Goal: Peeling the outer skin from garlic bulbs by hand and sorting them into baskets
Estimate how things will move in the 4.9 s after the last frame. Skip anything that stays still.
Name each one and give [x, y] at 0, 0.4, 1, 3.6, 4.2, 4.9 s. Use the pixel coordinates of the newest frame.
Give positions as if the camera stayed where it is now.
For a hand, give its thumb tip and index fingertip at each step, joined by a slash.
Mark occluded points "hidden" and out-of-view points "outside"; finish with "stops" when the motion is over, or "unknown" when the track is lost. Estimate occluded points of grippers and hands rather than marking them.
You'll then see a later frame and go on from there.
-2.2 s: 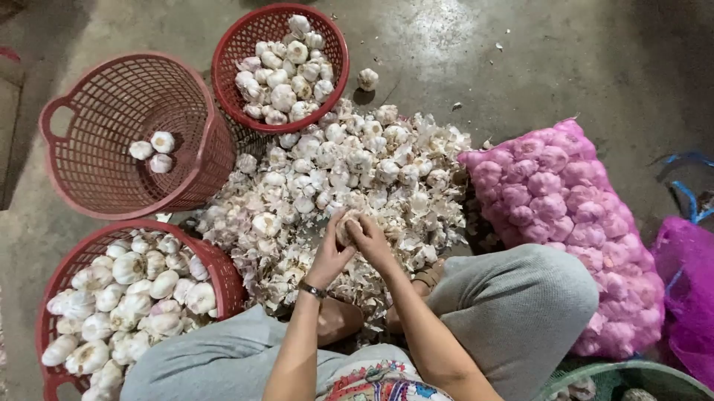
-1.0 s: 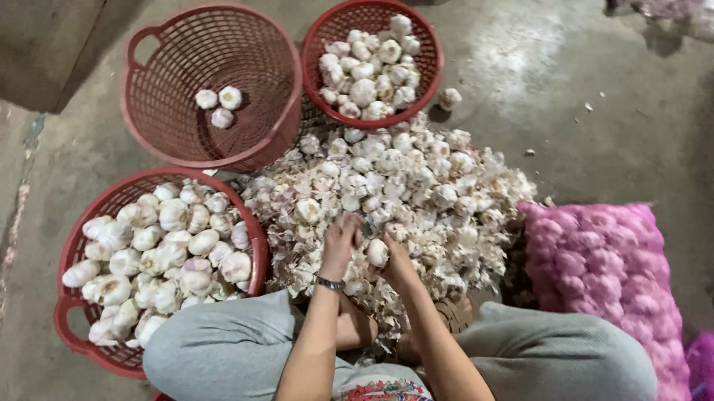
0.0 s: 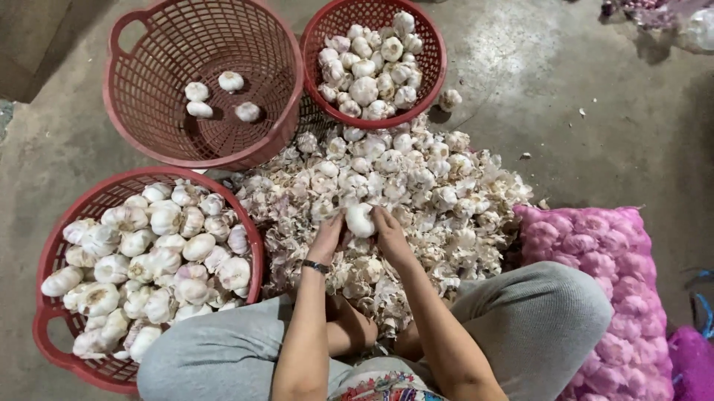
large white garlic bulb: [359, 219] [369, 230] [398, 259] [353, 38] stops
left hand: [343, 205]/[352, 227] [367, 233]/[370, 216] [430, 293]/[416, 256] unknown
right hand: [373, 208]/[365, 213] [376, 257]/[385, 223] [428, 261]/[416, 267] unknown

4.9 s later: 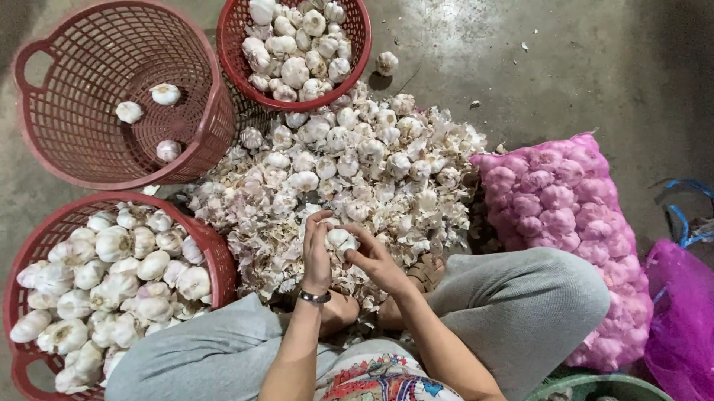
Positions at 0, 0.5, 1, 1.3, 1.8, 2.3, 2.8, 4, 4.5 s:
white garlic bulb: [303, 180] [303, 180] [303, 180] [303, 180] [303, 180] [303, 180] [303, 180] [347, 229] [355, 245]
left hand: [321, 222]/[328, 211] [332, 240]/[341, 215] [338, 219]/[355, 214] [326, 222]/[340, 223] [369, 247]/[349, 223] [331, 239]/[333, 225] [353, 242]/[343, 222] [325, 222]/[336, 244] [332, 226]/[354, 219]
right hand: [346, 251]/[341, 226] [345, 255]/[349, 222] [363, 229]/[357, 224] [343, 244]/[348, 223] [362, 227]/[363, 216] [355, 238]/[349, 218] [354, 242]/[356, 216] [349, 230]/[348, 224] [365, 224]/[350, 221]

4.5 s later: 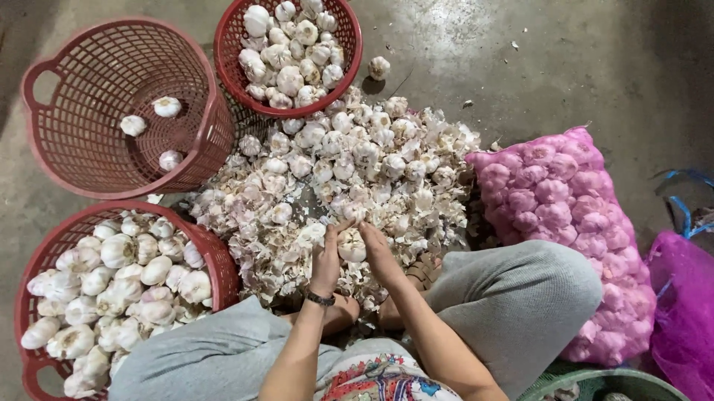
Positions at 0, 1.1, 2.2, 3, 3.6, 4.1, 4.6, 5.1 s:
white garlic bulb: [351, 245] [357, 232] [201, 132] [203, 114] stops
left hand: [329, 228]/[351, 221] [346, 233]/[346, 215] [276, 197]/[275, 192] [399, 216]/[409, 208] [420, 226]/[414, 220] [340, 229]/[349, 232] [368, 267]/[340, 229] [366, 272]/[334, 226]
right hand: [361, 225]/[348, 223] [373, 213]/[362, 224] [361, 221]/[369, 208] [390, 249]/[383, 245] [382, 281]/[384, 282] [370, 226]/[359, 232] [355, 241]/[349, 234] [355, 243]/[356, 249]

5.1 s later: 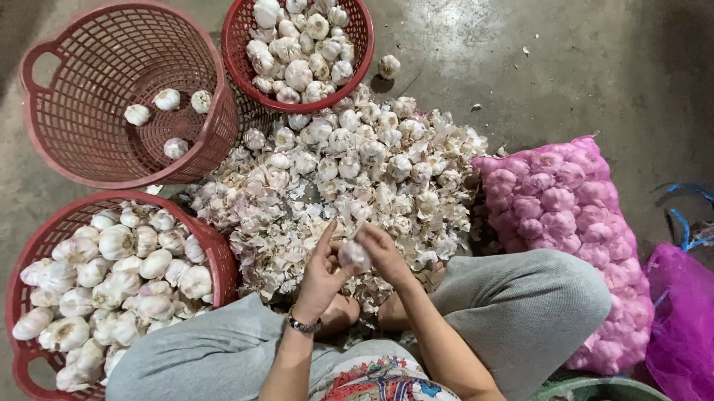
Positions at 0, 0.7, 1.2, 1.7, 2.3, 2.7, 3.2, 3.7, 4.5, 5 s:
pinkish garlic bulb: [354, 256] [276, 196] [188, 140] stops
white garlic bulb: [278, 160] [278, 160] [279, 166] [343, 219] [352, 242] [348, 230] [344, 246] [316, 231] [155, 128] hidden
left hand: [364, 267]/[334, 220] [276, 186]/[273, 186] [291, 182]/[288, 176] [336, 209]/[332, 212] [366, 248]/[353, 221] [351, 243]/[341, 221] [335, 231]/[334, 264] [324, 224]/[321, 217] [220, 135]/[223, 134] [330, 207]/[321, 198]
right hand: [354, 237]/[354, 244] [354, 237]/[357, 230] [352, 238]/[354, 233] [347, 226]/[349, 218] [359, 225]/[353, 231] [357, 233]/[348, 221] [348, 253]/[343, 236] [344, 247]/[343, 222] [363, 232]/[366, 221] [368, 235]/[368, 226]

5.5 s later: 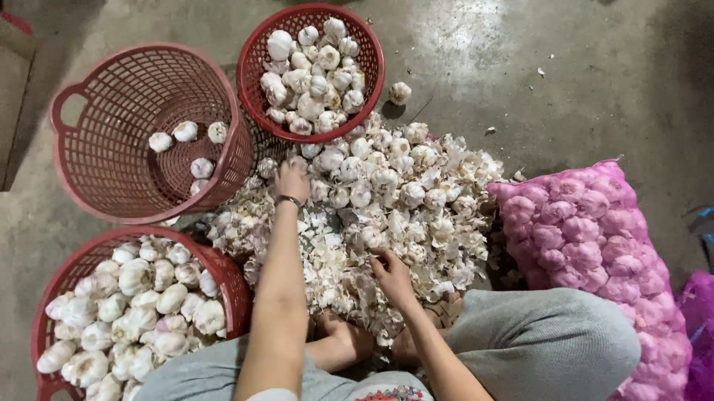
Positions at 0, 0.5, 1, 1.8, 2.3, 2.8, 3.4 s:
white garlic bulb: [297, 165] [340, 230] [355, 254] [350, 260] hidden hidden hidden
white garlic bulb: hidden [300, 162] [300, 162] [300, 162] [305, 161] [342, 238] [375, 264]
left hand: [308, 174]/[302, 172] [343, 219]/[349, 225] [338, 257]/[347, 246] [361, 271]/[349, 249] [323, 176]/[326, 163] [330, 220]/[343, 223] [371, 266]/[373, 249]
right hand: [373, 260]/[372, 252] [366, 249]/[366, 239] [371, 257]/[357, 231] [362, 250]/[354, 251] [368, 242]/[370, 233] [365, 243]/[363, 239] [384, 259]/[375, 259]

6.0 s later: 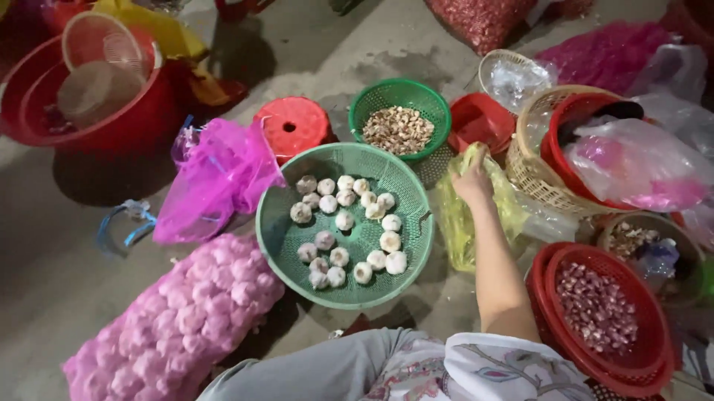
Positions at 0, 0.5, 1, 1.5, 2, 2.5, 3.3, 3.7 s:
yellow plastic bag: [469, 209] [482, 196] [482, 196] hidden hidden hidden hidden hidden
right hand: [448, 167]/[483, 144] [554, 95]/[607, 94] [245, 308]/[228, 301] outside outside outside outside [263, 388]/[266, 370]

